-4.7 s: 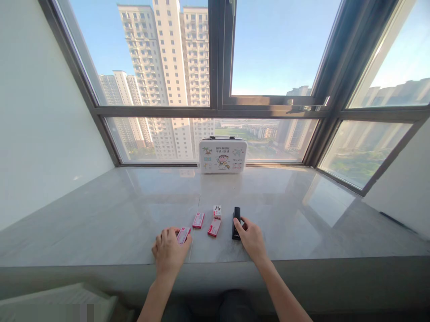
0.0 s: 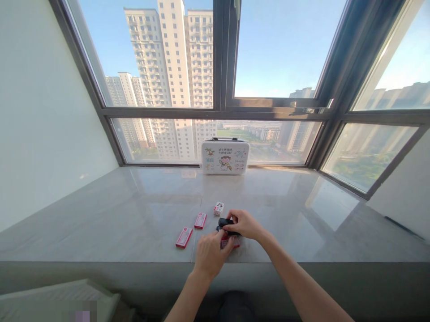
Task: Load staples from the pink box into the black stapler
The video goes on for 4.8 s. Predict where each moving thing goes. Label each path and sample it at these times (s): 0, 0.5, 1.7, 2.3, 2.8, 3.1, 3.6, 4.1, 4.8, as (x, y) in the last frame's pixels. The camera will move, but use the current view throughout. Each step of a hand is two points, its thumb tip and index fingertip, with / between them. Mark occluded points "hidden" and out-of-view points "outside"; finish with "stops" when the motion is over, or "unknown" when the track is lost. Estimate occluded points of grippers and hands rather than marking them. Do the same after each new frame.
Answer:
black stapler: (228, 226) (226, 227) (246, 225) (191, 225) (184, 225) (184, 225) (185, 224) (190, 225) (190, 225)
pink staple box: (230, 242) (193, 242) hidden hidden hidden hidden hidden (181, 233) (181, 233)
pink staple box: (200, 220) (200, 220) hidden (181, 217) stops
small white printed box: (219, 208) (219, 208) (225, 208) (188, 217) stops
left hand: (232, 239)/(229, 238) (199, 242)/(195, 242) (223, 219)/(223, 207) (188, 229)/(190, 219) (183, 225)/(186, 216) (182, 225)/(186, 216) (181, 224)/(186, 217) (204, 230)/(209, 217) (229, 231)/(229, 217)
right hand: (225, 229)/(229, 223) (225, 229)/(229, 223) (246, 221)/(243, 223) (194, 225)/(192, 224) (190, 224)/(188, 228) (190, 224)/(188, 227) (190, 224)/(188, 226) (228, 221)/(228, 212) unknown

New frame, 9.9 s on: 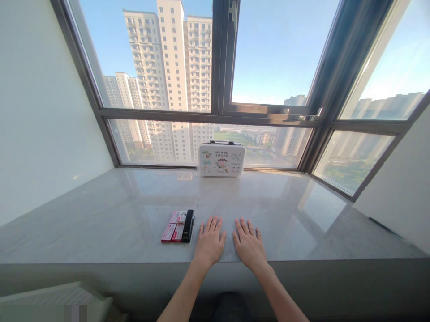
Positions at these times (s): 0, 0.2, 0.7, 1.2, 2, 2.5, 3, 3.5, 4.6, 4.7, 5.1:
black stapler: (188, 225) (188, 225) (188, 225) (188, 225) (232, 221) stops
pink staple box: (178, 233) (178, 233) (178, 233) (178, 233) (178, 233) (183, 232) (230, 236) (220, 237) (229, 237) (229, 237) (225, 236)
right hand: (236, 234)/(237, 221) (236, 236)/(237, 222) (232, 239)/(233, 228) (187, 218)/(192, 209) (246, 207)/(245, 202) (248, 234)/(246, 231) (236, 232)/(236, 240) (226, 235)/(224, 235) (238, 243)/(237, 234) (236, 244)/(235, 235) (222, 233)/(222, 231)

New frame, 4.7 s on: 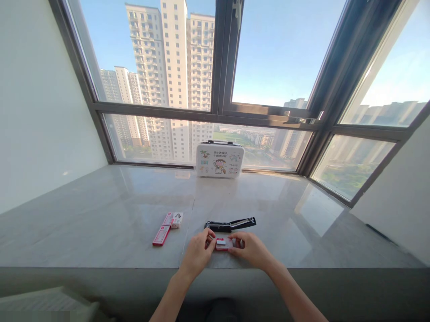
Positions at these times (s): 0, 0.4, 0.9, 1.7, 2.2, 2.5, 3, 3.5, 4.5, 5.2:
black stapler: (230, 225) (230, 225) (225, 224) (224, 227) (223, 226) (241, 231) (223, 239) stops
pink staple box: (224, 243) (220, 242) (220, 242) (220, 242) (220, 242) (223, 243) (212, 246) (211, 253) stops
pink staple box: (161, 235) (161, 235) (161, 235) (161, 235) (161, 235) (161, 235) (161, 235) (161, 235) (268, 232) (268, 232)
pink staple box: (167, 219) (167, 219) (167, 219) (167, 219) (167, 219) (167, 219) (167, 219) (167, 219) (170, 220) (200, 240)
left hand: (215, 239)/(215, 239) (212, 232)/(210, 224) (211, 232)/(210, 226) (212, 235)/(211, 228) (208, 234)/(213, 224) (219, 250)/(232, 239) (208, 259)/(213, 234) (156, 242)/(164, 229) (176, 217)/(182, 210) (198, 252)/(199, 230)
right hand: (231, 251)/(231, 241) (217, 238)/(217, 236) (216, 226)/(216, 221) (231, 219)/(230, 216) (223, 227)/(226, 226) (236, 225)/(238, 230) (223, 233)/(219, 236) (225, 234)/(227, 229) (223, 233)/(224, 230) (221, 235)/(221, 229)

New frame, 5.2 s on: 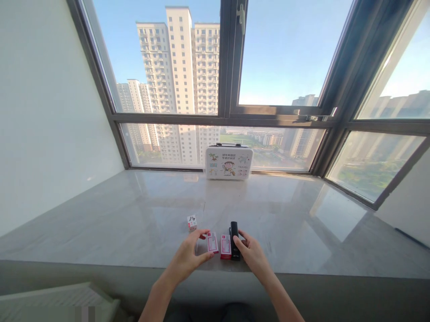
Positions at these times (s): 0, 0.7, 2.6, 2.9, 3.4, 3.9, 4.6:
black stapler: (235, 241) (290, 228) stops
pink staple box: (212, 241) (283, 230) stops
left hand: (212, 253)/(212, 232) (222, 243)/(217, 224) (250, 210)/(251, 222) (216, 214)/(218, 220) (223, 235)/(223, 223) stops
right hand: (234, 236)/(233, 231) (242, 239)/(242, 232) unknown

